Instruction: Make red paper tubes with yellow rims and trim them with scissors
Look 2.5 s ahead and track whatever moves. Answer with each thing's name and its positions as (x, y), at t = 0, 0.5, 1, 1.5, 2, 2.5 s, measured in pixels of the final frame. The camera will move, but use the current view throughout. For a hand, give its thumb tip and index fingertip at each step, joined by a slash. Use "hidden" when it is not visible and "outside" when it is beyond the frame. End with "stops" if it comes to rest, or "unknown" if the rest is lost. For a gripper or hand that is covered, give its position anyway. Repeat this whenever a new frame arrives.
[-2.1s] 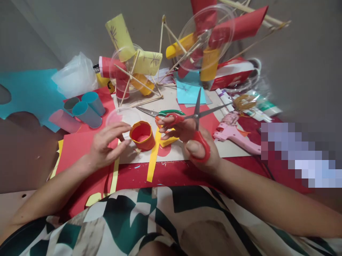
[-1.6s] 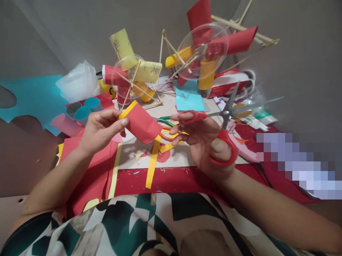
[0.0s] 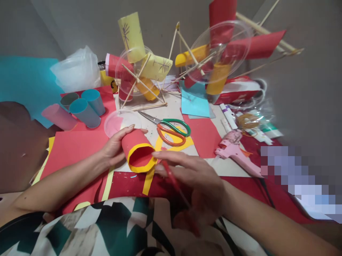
red paper tube with yellow rim: (138, 150) (127, 152) (129, 162) (130, 163) (129, 164) (128, 161)
red-handled scissors: (181, 192) (166, 150) (160, 154) (159, 157) (160, 158) (159, 155)
left hand: (135, 125)/(144, 132) (133, 126)/(142, 138) (141, 134)/(143, 143) (145, 139)/(145, 146) (143, 139)/(140, 144) (139, 136)/(139, 138)
right hand: (175, 222)/(156, 171) (160, 157)/(178, 161) (161, 164)/(172, 165) (163, 166)/(172, 168) (164, 167)/(174, 170) (164, 163)/(175, 167)

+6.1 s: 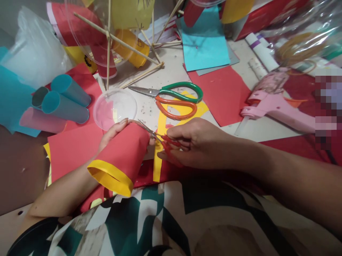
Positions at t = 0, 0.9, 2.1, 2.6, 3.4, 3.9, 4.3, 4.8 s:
red paper tube with yellow rim: hidden (119, 159) (94, 160) (124, 136) (129, 128) (128, 121) (132, 125) (140, 131)
red-handled scissors: (162, 140) (161, 134) (167, 136) (172, 110) (179, 111) (186, 108) (187, 116) (188, 141)
right hand: (163, 152)/(186, 150) (161, 146)/(185, 149) (174, 133)/(190, 151) (178, 102)/(181, 131) (185, 110)/(174, 138) (190, 119)/(168, 138) (185, 141)/(151, 124) (162, 175)/(155, 138)

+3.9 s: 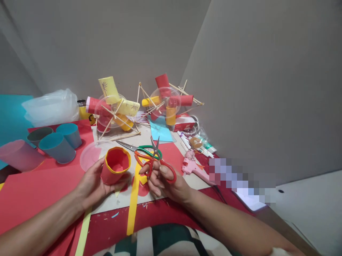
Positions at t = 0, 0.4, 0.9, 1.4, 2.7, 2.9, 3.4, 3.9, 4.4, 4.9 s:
red paper tube with yellow rim: (116, 166) (119, 169) (126, 175) (133, 179) (120, 153) (119, 155) (118, 158) (121, 170) (121, 171) (117, 158)
red-handled scissors: (156, 161) (157, 165) (158, 181) (161, 164) (154, 172) (152, 181) (147, 175) (152, 177) stops
left hand: (112, 160)/(120, 162) (115, 163)/(125, 165) (121, 167)/(129, 166) (123, 178)/(135, 169) (112, 159)/(122, 154) (111, 155)/(124, 157) (112, 158)/(121, 161) (126, 182)/(134, 179) (128, 182)/(135, 180) (111, 156)/(120, 156)
right hand: (158, 166)/(146, 179) (156, 178)/(136, 169) (143, 206)/(139, 178) (147, 179)/(151, 172) (142, 191)/(146, 180) (141, 194)/(146, 187) (140, 189)/(151, 188) (148, 196)/(143, 195) (147, 197)/(142, 191) (139, 190)/(151, 187)

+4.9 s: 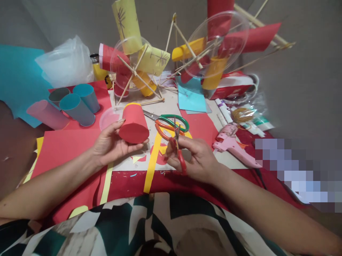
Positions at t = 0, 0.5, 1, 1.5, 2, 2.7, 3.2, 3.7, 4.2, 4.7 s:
red paper tube with yellow rim: (134, 124) (134, 126) (137, 133) (132, 129) (132, 133) (136, 139) (138, 144) stops
red-handled scissors: (178, 146) (166, 148) (168, 153) (166, 152) (159, 151) (160, 152) (169, 143) (168, 145) stops
left hand: (128, 120)/(138, 123) (127, 124)/(136, 123) (134, 133)/(142, 133) (126, 119)/(139, 124) (125, 123)/(140, 128) (133, 129)/(143, 137) (139, 137)/(146, 139) (139, 139)/(148, 137) stops
right hand: (159, 159)/(172, 157) (159, 156)/(178, 160) (161, 160)/(174, 165) (157, 159)/(174, 161) (158, 161)/(166, 159) (159, 156)/(170, 161) (157, 149)/(166, 154) (157, 151)/(167, 157) (158, 154)/(168, 159) (156, 154)/(165, 159)

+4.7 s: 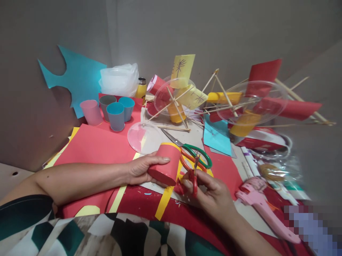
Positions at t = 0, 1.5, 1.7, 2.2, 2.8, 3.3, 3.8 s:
red paper tube with yellow rim: (166, 164) (162, 152) (162, 154) (164, 156) (163, 158) (163, 150) (173, 148)
red-handled scissors: (194, 175) (182, 178) (181, 179) (175, 183) (177, 182) (190, 175) (201, 172)
left hand: (172, 159)/(174, 159) (162, 141)/(170, 151) (163, 146)/(169, 152) (163, 144)/(173, 154) (164, 147)/(168, 153) (167, 138)/(167, 145) (172, 146)/(172, 147)
right hand: (182, 179)/(188, 187) (183, 187)/(193, 193) (182, 188)/(190, 192) (177, 192)/(188, 195) (180, 188)/(186, 194) (190, 183)/(206, 196) (187, 176)/(207, 190)

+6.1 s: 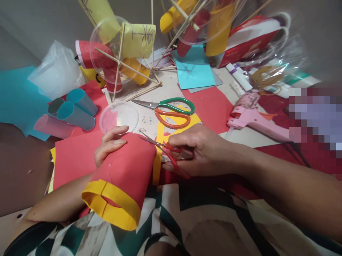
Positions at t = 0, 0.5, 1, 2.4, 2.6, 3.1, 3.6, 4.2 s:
red paper tube with yellow rim: hidden hidden (127, 182) (153, 150) (153, 150) (153, 150) (153, 150) (138, 149)
red-handled scissors: (167, 151) (166, 149) (170, 150) (192, 134) (191, 149) (203, 130) (195, 102) (203, 99)
right hand: (163, 164)/(189, 158) (168, 156)/(191, 155) (167, 165)/(191, 159) (196, 147)/(202, 160) (199, 167)/(202, 174) (227, 145)/(213, 160) (202, 102)/(194, 136) (201, 103)/(188, 132)

